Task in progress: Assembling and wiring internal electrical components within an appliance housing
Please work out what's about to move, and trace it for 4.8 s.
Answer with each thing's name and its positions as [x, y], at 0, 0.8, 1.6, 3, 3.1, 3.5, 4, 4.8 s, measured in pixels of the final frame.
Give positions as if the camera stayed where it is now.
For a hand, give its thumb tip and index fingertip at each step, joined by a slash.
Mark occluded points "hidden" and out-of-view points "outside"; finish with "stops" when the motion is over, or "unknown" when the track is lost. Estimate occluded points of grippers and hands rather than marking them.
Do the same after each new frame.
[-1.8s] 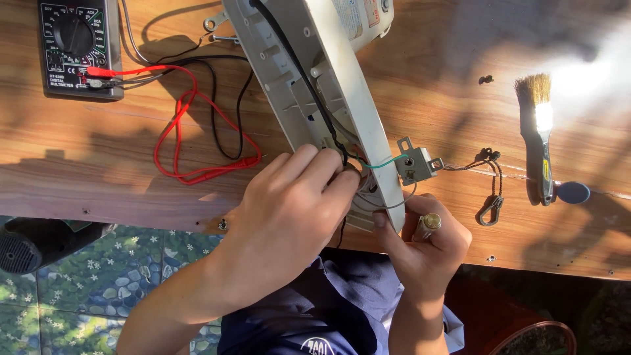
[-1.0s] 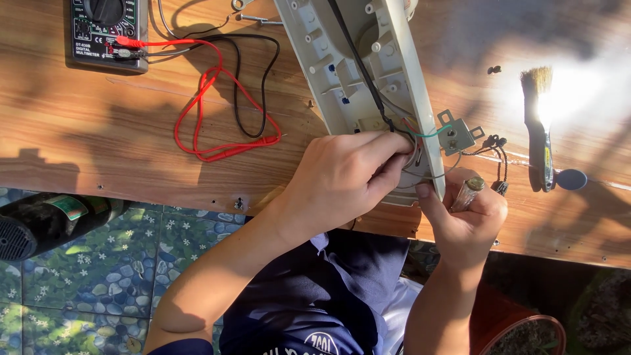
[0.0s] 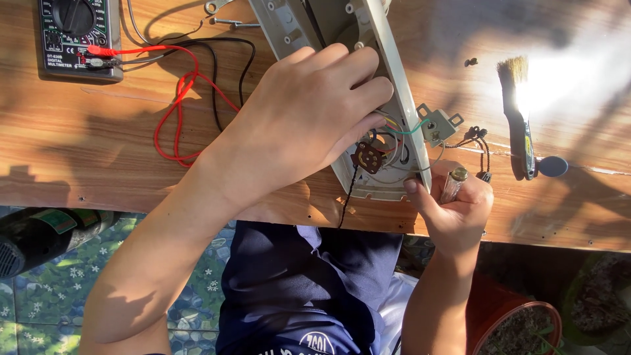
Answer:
white plastic fan housing: [360, 69] [355, 61] [343, 59] [362, 59] [362, 57] [391, 76] [440, 76] [477, 102]
clear-handled tester screwdriver: [452, 187] [458, 187] [456, 188] [460, 188] [460, 188] [462, 187] [459, 180] [475, 159]
brown rotary switch with pull cord: [369, 157] [369, 157] [369, 157] [369, 157] [369, 157] [369, 157] [416, 159] [421, 161]
gray pull switch with bracket: [438, 126] [438, 126] hidden [421, 99] [423, 102] [446, 98] stops
left hand: [376, 117]/[370, 105] [373, 109]/[350, 115] [443, 109]/[431, 129] [376, 77]/[395, 94] [397, 102]/[404, 97] [384, 170]/[374, 139] [401, 160]/[418, 145] [412, 158]/[425, 149]
right hand: [410, 180]/[421, 185] [418, 180]/[427, 184] [418, 178]/[429, 187] [425, 176]/[424, 177] [426, 176]/[424, 184] [432, 173]/[421, 174] [423, 171]/[431, 168] [452, 155]/[448, 154]

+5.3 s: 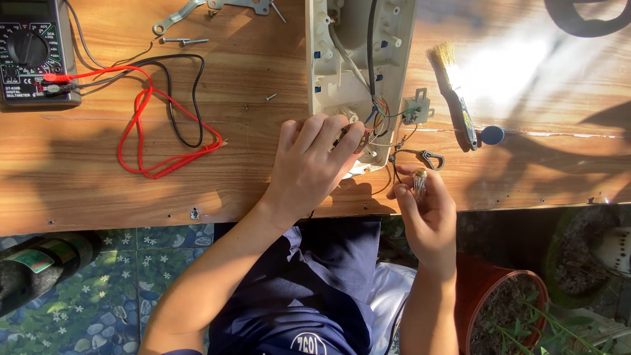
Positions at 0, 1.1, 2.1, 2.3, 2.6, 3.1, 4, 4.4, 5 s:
white plastic fan housing: [357, 61] [357, 61] [357, 61] [357, 61] [366, 81] [365, 86] [362, 97] [358, 104] [359, 104]
clear-handled tester screwdriver: [419, 190] [386, 191] [399, 165] [406, 161] [403, 143] [395, 146] [403, 180] [378, 176] [375, 170]
gray pull switch with bracket: [417, 107] [402, 112] stops
black pull cord with plastic loop: [409, 156] [415, 152] [437, 155] stops
left hand: [357, 137]/[357, 128] [352, 143]/[355, 120] [346, 139]/[368, 130] [317, 147]/[282, 106] [356, 142]/[313, 74] [355, 140]/[337, 89] [351, 138]/[336, 88] [345, 131]/[333, 92] [354, 163]/[329, 126]
right hand: [402, 185]/[401, 167] [368, 179]/[373, 192] [377, 145]/[378, 140] [379, 147]/[382, 142] [373, 136]/[381, 142] [369, 139]/[392, 158] [382, 166]/[378, 173] [358, 167]/[352, 152] [356, 159]/[353, 148]

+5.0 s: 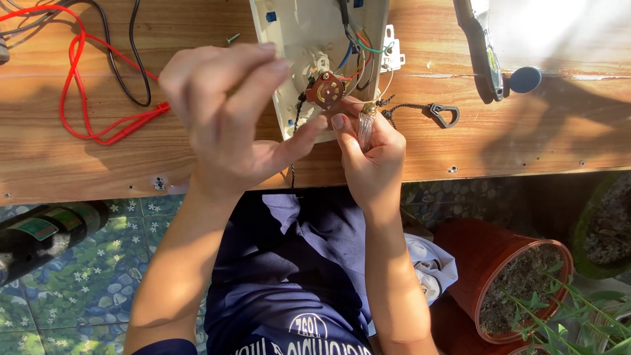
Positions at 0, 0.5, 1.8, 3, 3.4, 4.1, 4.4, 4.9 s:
white plastic fan housing: [322, 30] [325, 26] [323, 18] [327, 15] [326, 14] [328, 17] [326, 14] [323, 2]
left hand: [321, 119]/[282, 66] [323, 85]/[318, 74] [328, 86]/[316, 72] [328, 107]/[318, 59] [315, 91]/[315, 60] [315, 103]/[323, 54] [318, 92]/[322, 62] [320, 100]/[312, 62]

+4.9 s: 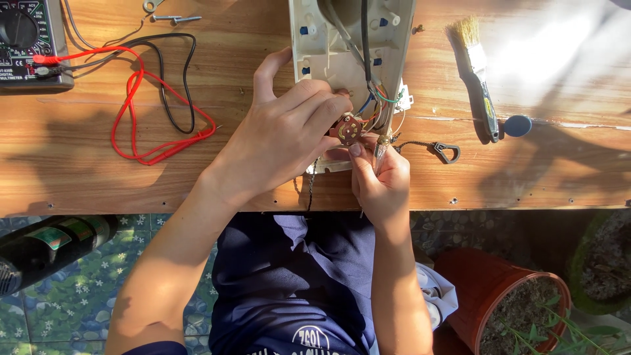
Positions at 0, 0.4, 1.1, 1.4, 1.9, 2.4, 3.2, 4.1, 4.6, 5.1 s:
white plastic fan housing: [349, 61] [351, 59] [349, 67] [347, 68] [344, 71] [341, 66] [347, 64] [343, 54] [352, 22] [350, 50]
clear-handled tester screwdriver: [379, 157] [379, 157] [379, 156] [377, 155] [374, 156] [454, 184] [430, 85] [438, 99] stops
left hand: [339, 136]/[338, 107] [344, 148]/[341, 108] [343, 106]/[345, 113] [341, 106]/[347, 112] [337, 104]/[349, 106] [335, 110]/[346, 111] [328, 112]/[345, 110] [328, 118]/[356, 107] [348, 116]/[360, 94] [192, 97]/[225, 99]
right hand: [355, 145]/[345, 140] [353, 145]/[343, 136] [354, 141]/[348, 143] [351, 140]/[347, 145] [350, 141]/[349, 146] [479, 170]/[451, 151] [430, 92]/[430, 67] [477, 132]/[471, 128] [395, 168]/[388, 161] [401, 195]/[396, 187]

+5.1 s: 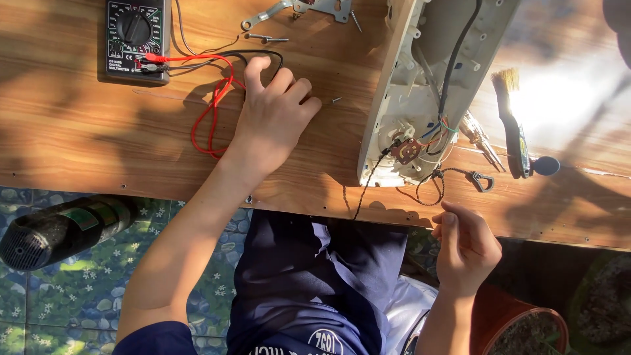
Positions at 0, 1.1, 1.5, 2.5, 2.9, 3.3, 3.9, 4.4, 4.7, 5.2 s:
small brass screw: hidden hidden [395, 225] [415, 163] [413, 162] [412, 162] hidden hidden hidden hidden
left hand: [272, 106]/[301, 111] [383, 218]/[387, 226] [397, 220]/[403, 215] [422, 134]/[428, 128] [415, 134]/[426, 131] [418, 128]/[424, 131] [415, 130]/[424, 130] [413, 131]/[428, 130] [413, 134]/[428, 130] [409, 136]/[429, 130]
right hand: [451, 214]/[447, 206] [385, 227]/[381, 221] [396, 227]/[388, 229] [421, 165]/[418, 170] [420, 164]/[414, 169] [417, 163]/[413, 171] [418, 159]/[416, 174] [417, 158]/[413, 173] stops

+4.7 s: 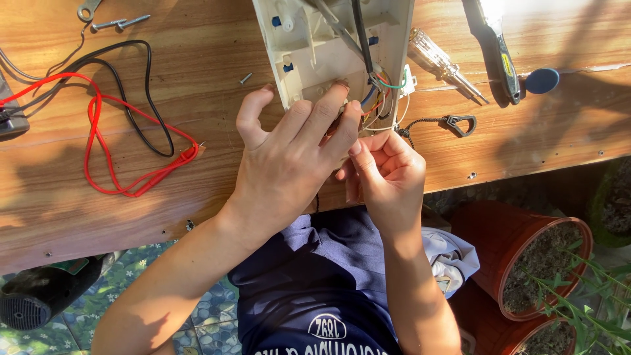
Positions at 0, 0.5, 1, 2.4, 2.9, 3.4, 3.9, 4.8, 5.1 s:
clear-handled tester screwdriver: [447, 67] [447, 67] [447, 67] [516, 135] [438, 166] [418, 178] [403, 202] [390, 206] [408, 199]
left hand: [333, 116]/[348, 107] [329, 120]/[350, 106] [333, 116]/[351, 108] [307, 118]/[353, 110] [325, 113]/[349, 107] [325, 109]/[349, 108] [332, 111]/[349, 107] [322, 113]/[345, 109] [324, 110]/[342, 109]
right hand: [355, 141]/[356, 157] [354, 140]/[352, 156] [353, 140]/[354, 156] [561, 127]/outside [474, 185]/[500, 184] [454, 202]/[479, 209] [415, 225]/[447, 231] [390, 240]/[397, 225] [414, 203]/[440, 225]

